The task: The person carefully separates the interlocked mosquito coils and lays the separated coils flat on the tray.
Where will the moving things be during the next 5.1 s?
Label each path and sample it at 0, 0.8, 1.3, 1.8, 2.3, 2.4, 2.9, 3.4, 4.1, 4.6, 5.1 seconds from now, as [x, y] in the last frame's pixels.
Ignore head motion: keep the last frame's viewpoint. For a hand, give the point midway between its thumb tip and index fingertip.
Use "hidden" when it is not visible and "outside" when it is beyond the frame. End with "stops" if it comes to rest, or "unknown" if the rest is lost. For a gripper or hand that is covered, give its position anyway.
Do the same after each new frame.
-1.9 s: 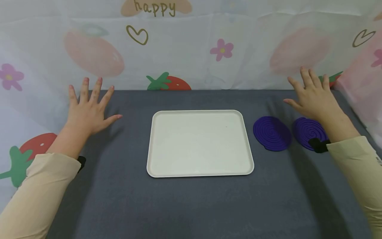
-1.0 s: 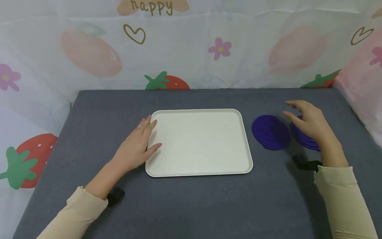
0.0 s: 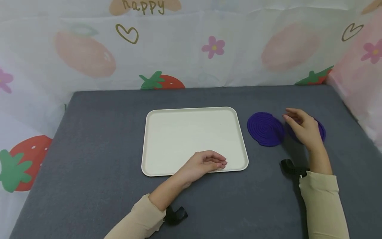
purple spiral mosquito coil: [266, 129] [266, 129] [265, 130] [268, 129] [273, 124] [271, 124] [258, 130] [248, 127] [225, 131] [203, 132] [199, 135]
purple spiral mosquito coil: [266, 129] [266, 129] [265, 130] [268, 129] [273, 124] [271, 124] [258, 130] [248, 127] [225, 131] [203, 132] [199, 135]
left hand: [219, 160] [255, 146] [252, 144] [253, 145] [251, 144] [250, 142] [247, 139] [237, 133] [216, 135] [195, 135] [191, 136]
right hand: [276, 113] [273, 118] [272, 120] [272, 120] [277, 117] [276, 117] [262, 120] [250, 125] [227, 128] [206, 129] [202, 131]

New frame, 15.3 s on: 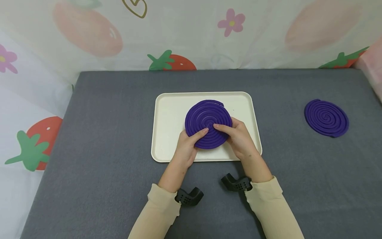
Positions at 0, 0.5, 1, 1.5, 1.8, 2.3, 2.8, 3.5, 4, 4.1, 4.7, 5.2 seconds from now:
right hand: [211, 122] [212, 122] [216, 120] [215, 119] [215, 120] [215, 119] [219, 117] [222, 117] stops

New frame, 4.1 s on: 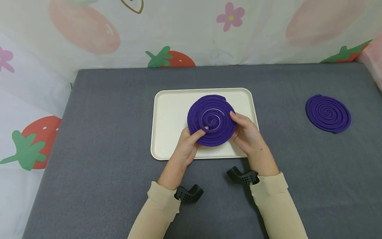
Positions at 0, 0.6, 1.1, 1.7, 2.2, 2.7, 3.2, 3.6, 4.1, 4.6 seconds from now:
purple spiral mosquito coil: [212, 120] [210, 121] [209, 118] [208, 117] [208, 118] [209, 119] [210, 118] [215, 118] [222, 113] [213, 112]
purple spiral mosquito coil: [212, 120] [210, 121] [209, 118] [208, 117] [209, 118] [212, 120] [211, 118] [215, 118] [222, 113] [213, 112]
left hand: [203, 126] [201, 125] [199, 122] [199, 121] [198, 122] [200, 121] [201, 122] [203, 122] [200, 121] [192, 120]
right hand: [222, 113] [222, 115] [222, 115] [220, 114] [224, 115] [227, 114] [225, 114] [228, 113] [236, 109] [229, 111]

